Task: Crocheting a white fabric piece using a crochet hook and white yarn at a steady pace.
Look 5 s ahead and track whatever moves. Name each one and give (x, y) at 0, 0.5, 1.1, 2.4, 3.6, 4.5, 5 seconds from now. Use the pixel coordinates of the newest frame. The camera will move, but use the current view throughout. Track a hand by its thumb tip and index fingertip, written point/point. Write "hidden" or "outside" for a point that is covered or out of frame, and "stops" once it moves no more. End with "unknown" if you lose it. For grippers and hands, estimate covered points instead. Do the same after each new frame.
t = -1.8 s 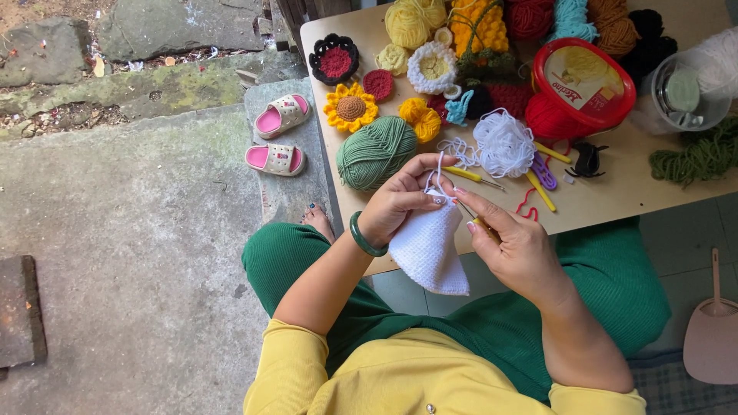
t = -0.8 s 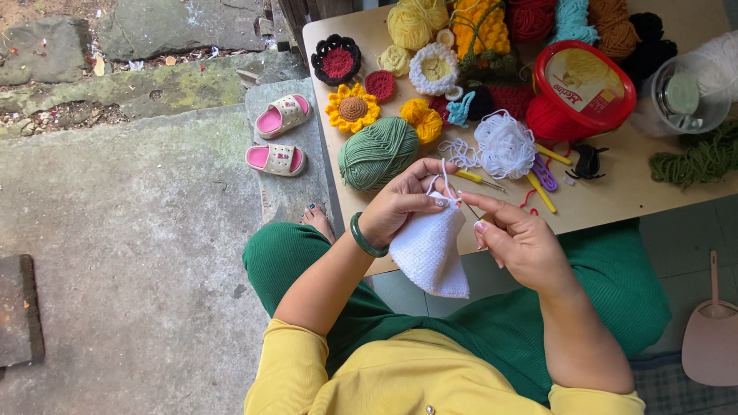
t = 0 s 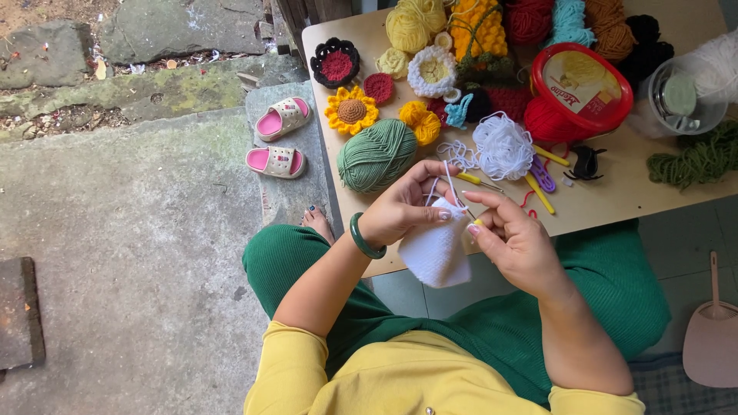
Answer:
white crocheted fabric piece: (436, 247) (445, 254) (454, 249) (458, 248) (458, 276) (466, 287) (446, 254)
yellow-handled crochet hook: (479, 224) (480, 221) (490, 218) (490, 223) (490, 241) (483, 244) (474, 226)
left hand: (452, 216)/(458, 167) (458, 221)/(464, 174) (426, 187)/(432, 154) (427, 201)/(459, 208) (427, 246)/(409, 242) (455, 255)/(473, 198) (455, 230)/(466, 181)
right hand: (475, 228)/(466, 197) (459, 225)/(460, 222) (473, 230)/(469, 197) (476, 235)/(480, 213) (476, 262)/(472, 234) (471, 259)/(475, 234) (468, 231)/(459, 216)

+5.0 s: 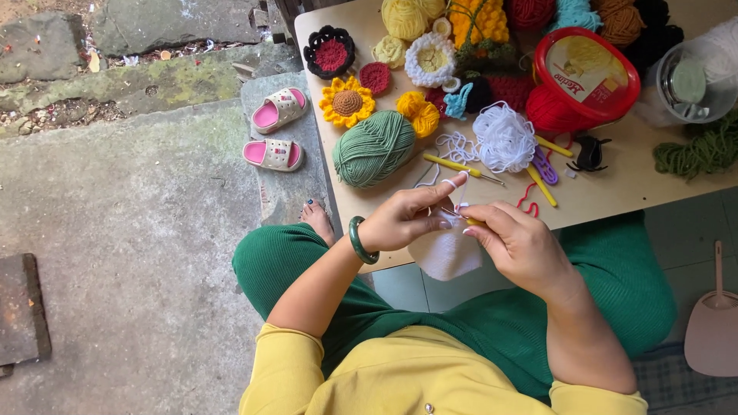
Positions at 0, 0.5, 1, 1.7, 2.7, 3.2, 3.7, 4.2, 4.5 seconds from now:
white crocheted fabric piece: (445, 250) (433, 253) (433, 247) (424, 255) (441, 247) (449, 221) (455, 208) (449, 204) (453, 181)
left hand: (455, 225)/(466, 175) (439, 216)/(458, 168) (439, 213)/(458, 165) (440, 219)/(463, 174) (441, 213)/(454, 160) (444, 213)/(457, 164) (450, 210)/(454, 167) (450, 210)/(450, 158) (447, 211)/(456, 181)
right hand: (468, 226)/(458, 211) (470, 225)/(454, 209) (465, 220)/(451, 197) (477, 233)/(453, 220) (470, 227)/(452, 211) (472, 227)/(450, 209) (469, 219)/(451, 198) (464, 220)/(454, 196) (463, 219)/(458, 197)

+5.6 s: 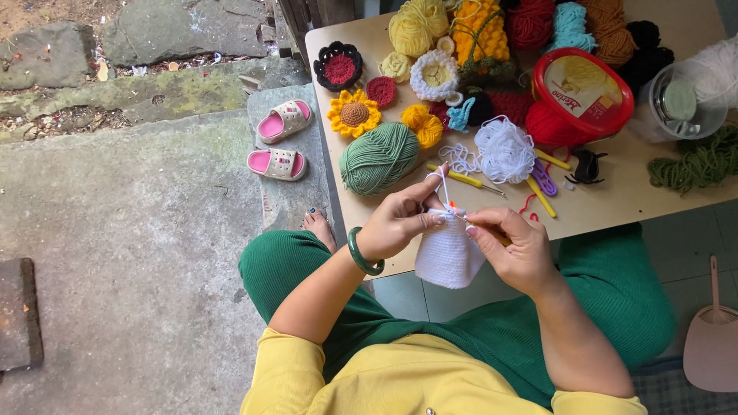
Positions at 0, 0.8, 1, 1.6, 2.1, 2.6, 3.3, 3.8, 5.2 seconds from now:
white crocheted fabric piece: (447, 250) (422, 261) (423, 264) (430, 258) (440, 249) (429, 258) (417, 262) (415, 263) (422, 257)
yellow-handled crochet hook: (481, 227) (482, 241) (478, 242) (475, 226) (475, 236) (475, 227) (484, 230) (485, 232) (482, 241)
left hand: (445, 221)/(446, 171) (445, 225)/(460, 187) (447, 228)/(462, 189) (452, 213)/(463, 176) (456, 222)/(468, 201) (449, 215)/(462, 178) (443, 218)/(462, 188) (442, 219)/(461, 191) (441, 229)/(460, 197)
right hand: (472, 226)/(471, 215) (481, 239)/(467, 231) (479, 235)/(457, 223) (467, 227)/(456, 203) (477, 227)/(462, 205) (475, 227)/(467, 201) (478, 232)/(471, 224) (482, 233)/(474, 229) (480, 243)/(460, 231)

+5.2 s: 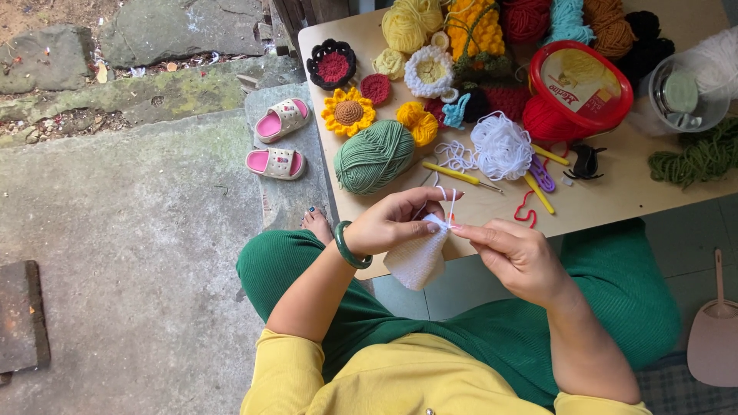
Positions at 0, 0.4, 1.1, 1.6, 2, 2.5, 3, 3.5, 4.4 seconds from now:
white crocheted fabric piece: (417, 255) (423, 254) (440, 228) (454, 207) (454, 191) (455, 198) (449, 196) (455, 185) (425, 253)
yellow-handled crochet hook: (477, 239) (478, 236) (470, 233) (471, 235) (466, 234) (468, 232) (465, 229) (470, 231) (482, 233)
left hand: (436, 226)/(456, 194) (442, 226)/(458, 192) (445, 218)/(456, 186) (447, 217)/(454, 185) (442, 215)/(453, 192) (445, 214)/(451, 188) (452, 214)/(457, 183) (462, 221)/(457, 177) (444, 224)/(454, 178)
right hand: (475, 240)/(455, 228) (472, 236)/(452, 225) (463, 231)/(446, 220) (465, 231)/(447, 219) (464, 231)/(447, 221) (463, 230)/(446, 219) (466, 224)/(456, 211) (475, 226)/(471, 213) (482, 235)/(468, 226)

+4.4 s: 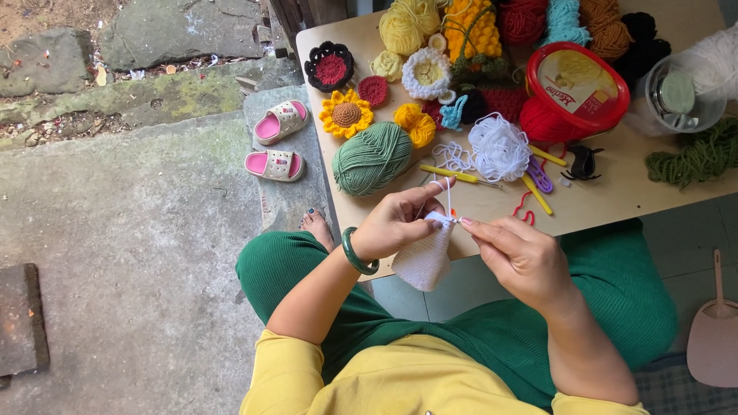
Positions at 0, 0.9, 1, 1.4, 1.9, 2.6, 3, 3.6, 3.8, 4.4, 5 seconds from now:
white crocheted fabric piece: (423, 254) (431, 256) (433, 260) (439, 246) (421, 255) (413, 259) (412, 259) (410, 260) (419, 258) (438, 245) (438, 246)
left hand: (442, 225)/(451, 179) (446, 218)/(462, 188) (448, 221)/(464, 191) (456, 223)/(459, 175) (448, 228)/(460, 181) (439, 235)/(461, 196) (437, 233)/(459, 194) (435, 238)/(459, 204) (439, 238)/(458, 200) (444, 234)/(460, 193) (445, 227)/(456, 193)
right hand: (479, 235)/(465, 227) (469, 229)/(457, 210) (469, 232)/(456, 215) (474, 227)/(466, 202) (482, 227)/(477, 218) (487, 237)/(479, 235) (485, 235)/(479, 231) (490, 245)/(478, 240) (477, 237)/(462, 224) (469, 233)/(453, 219) (481, 239)/(459, 225)

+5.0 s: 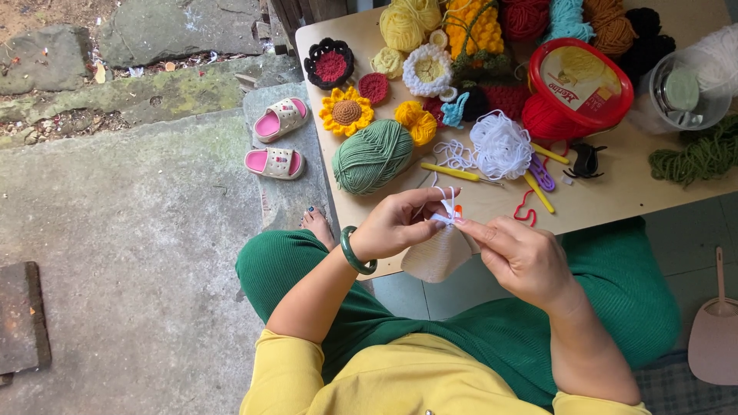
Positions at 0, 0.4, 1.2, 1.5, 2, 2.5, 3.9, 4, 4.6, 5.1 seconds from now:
white crocheted fabric piece: (438, 244) (447, 238) (455, 197) (456, 198) (450, 186) (445, 232) (423, 258) (420, 257) (409, 256) (410, 265)
left hand: (445, 225)/(457, 191) (449, 228)/(455, 198) (447, 216)/(448, 194) (450, 219)/(449, 195) (462, 218)/(460, 184) (447, 219)/(444, 172) (452, 231)/(458, 182) (450, 231)/(456, 183) (440, 234)/(452, 187) (440, 241)/(459, 197)
right hand: (482, 237)/(460, 224) (480, 240)/(456, 226) (467, 233)/(449, 221) (466, 230)/(452, 218) (476, 225)/(471, 213) (471, 226)/(461, 209) (477, 228)/(471, 206) (475, 227)/(468, 214) (473, 232)/(463, 225) (476, 238)/(465, 231)

